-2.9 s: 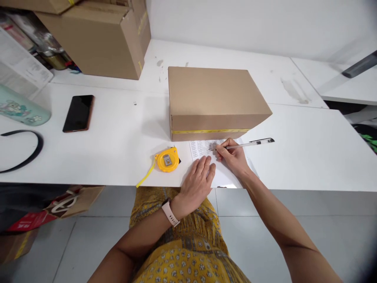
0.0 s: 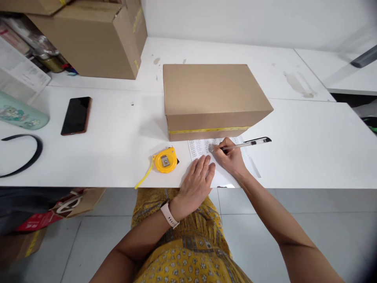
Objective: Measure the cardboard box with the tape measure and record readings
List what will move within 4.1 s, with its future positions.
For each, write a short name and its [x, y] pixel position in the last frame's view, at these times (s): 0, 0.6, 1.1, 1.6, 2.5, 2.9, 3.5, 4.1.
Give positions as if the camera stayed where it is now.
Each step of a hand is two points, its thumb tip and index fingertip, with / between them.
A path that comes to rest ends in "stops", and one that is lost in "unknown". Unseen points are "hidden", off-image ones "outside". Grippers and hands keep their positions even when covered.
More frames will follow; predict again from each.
yellow tape measure: [166, 160] [166, 160] [166, 160] [166, 160] [168, 160] [164, 156] [185, 176] [113, 80]
black and clear pen: [243, 145] [244, 144] [244, 144] [266, 163] [262, 161] stops
left hand: [210, 183]/[213, 164] [211, 186]/[213, 164] [210, 184]/[213, 164] [211, 186]/[212, 164] [180, 184]/[173, 168] [173, 171]/[161, 150] [194, 183]/[190, 165] [97, 51]/[111, 79]
right hand: [214, 148]/[222, 152] [215, 148]/[222, 151] [215, 147]/[221, 151] [257, 146]/[254, 142] [267, 146]/[259, 140] [269, 147]/[262, 142] [222, 177]/[205, 190] [288, 88]/[284, 111]

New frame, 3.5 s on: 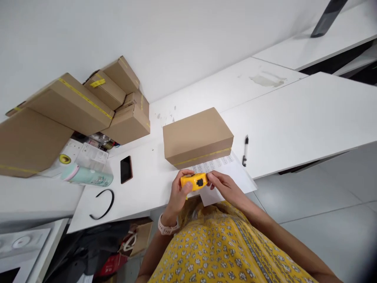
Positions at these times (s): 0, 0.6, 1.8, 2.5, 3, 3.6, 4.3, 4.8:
yellow tape measure: [194, 182] [144, 146] [153, 144] [152, 145] [152, 142] [152, 139] [175, 170] [207, 161]
left hand: [192, 180]/[193, 174] [136, 139]/[142, 145] [146, 137]/[152, 143] [144, 138]/[151, 144] [144, 134]/[150, 141] [144, 132]/[151, 138] [170, 171]/[175, 160] [201, 154]/[207, 154]
right hand: [206, 173]/[206, 186] [229, 111]/[237, 121] [216, 117]/[217, 119] [215, 118]/[217, 117] [215, 119]/[216, 117] [215, 119]/[216, 118] [204, 106]/[204, 110] [189, 115]/[191, 118]

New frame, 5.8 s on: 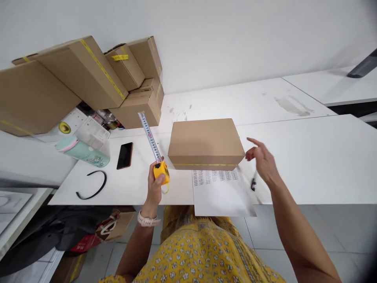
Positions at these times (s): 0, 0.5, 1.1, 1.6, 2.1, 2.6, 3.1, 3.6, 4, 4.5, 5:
cardboard box with yellow tape stripe: [205, 145] [207, 135] [204, 126] [204, 125] [204, 124] [203, 130] [208, 135] stops
yellow tape measure: [161, 172] [160, 142] [205, 169] [205, 171] [208, 169] [198, 186] [200, 207] [206, 228] [199, 211] [195, 132] [194, 132]
black and clear pen: [254, 180] [254, 180] [254, 180] [254, 180] [254, 180] [254, 180] [254, 180] [254, 180] [254, 180] [259, 175] [251, 193]
left hand: [165, 174]/[161, 163] [162, 139]/[166, 135] [210, 172]/[208, 161] [211, 174]/[207, 163] [215, 177]/[208, 161] [204, 200]/[201, 176] [208, 226]/[206, 195] [213, 250]/[214, 210] [207, 222]/[201, 193] [198, 139]/[197, 122] [221, 215]/[219, 192]
right hand: [254, 145]/[245, 139] [231, 112]/[233, 117] [223, 104]/[227, 109] [221, 106]/[211, 104] [223, 105]/[211, 105] [211, 118]/[214, 111] [246, 159]/[238, 147] [256, 188]/[260, 187] [247, 191]/[247, 194] [259, 171]/[258, 165] [264, 197]/[257, 203]

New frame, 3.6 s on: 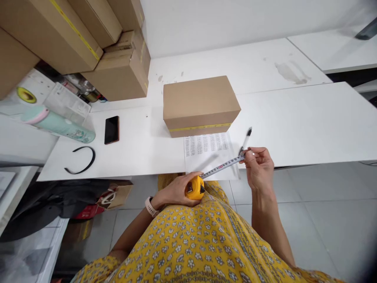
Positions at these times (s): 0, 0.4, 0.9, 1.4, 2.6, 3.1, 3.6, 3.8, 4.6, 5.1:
yellow tape measure: [196, 188] [189, 174] [186, 98] stops
black and clear pen: [245, 141] [245, 141] [247, 141] [241, 150] [222, 139] stops
left hand: [201, 204]/[203, 174] [196, 183]/[191, 159] [189, 106]/[188, 85] [209, 179]/[209, 161] [213, 175]/[212, 159] stops
right hand: [244, 152]/[247, 151] [235, 156]/[235, 159] [248, 139]/[248, 134] [250, 158]/[243, 164] [211, 145]/[216, 152] stops

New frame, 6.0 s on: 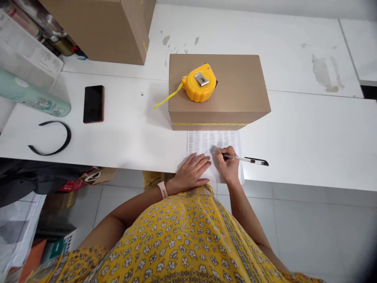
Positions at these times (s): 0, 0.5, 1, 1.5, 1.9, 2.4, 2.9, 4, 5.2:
black and clear pen: [242, 158] [241, 154] [240, 154] [239, 154] [239, 153] [239, 154] [240, 154] [266, 158] [243, 154]
right hand: [217, 149]/[220, 156] [217, 148]/[221, 154] [215, 149]/[220, 154] [216, 149]/[220, 155] [217, 149]/[220, 155] [217, 149]/[220, 155] [217, 149]/[220, 155] [237, 148]/[240, 153] [219, 149]/[222, 154]

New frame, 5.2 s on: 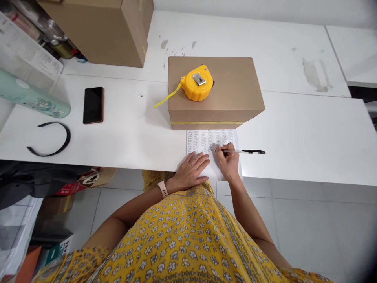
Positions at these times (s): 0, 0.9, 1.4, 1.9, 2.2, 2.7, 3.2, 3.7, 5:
yellow tape measure: [197, 83] [197, 83] [195, 85] [216, 127] [186, 106] [146, 70] [150, 73] [151, 76] [223, 139]
black and clear pen: [240, 151] [263, 160] [252, 164] stops
left hand: [210, 178]/[209, 162] [209, 177]/[210, 164] [202, 102]/[193, 67] [231, 132]/[224, 108] [187, 106]/[184, 89] [143, 56]/[148, 65] [147, 59]/[152, 71] [145, 61]/[152, 75] [252, 143]/[236, 137]
right hand: [218, 147]/[221, 153] [248, 145]/[247, 144] [260, 148]/[257, 137] [258, 127]/[227, 128] [298, 95]/[270, 112] [258, 68]/[260, 83] [251, 71]/[249, 84] [250, 71]/[249, 85] [219, 51]/[231, 61]

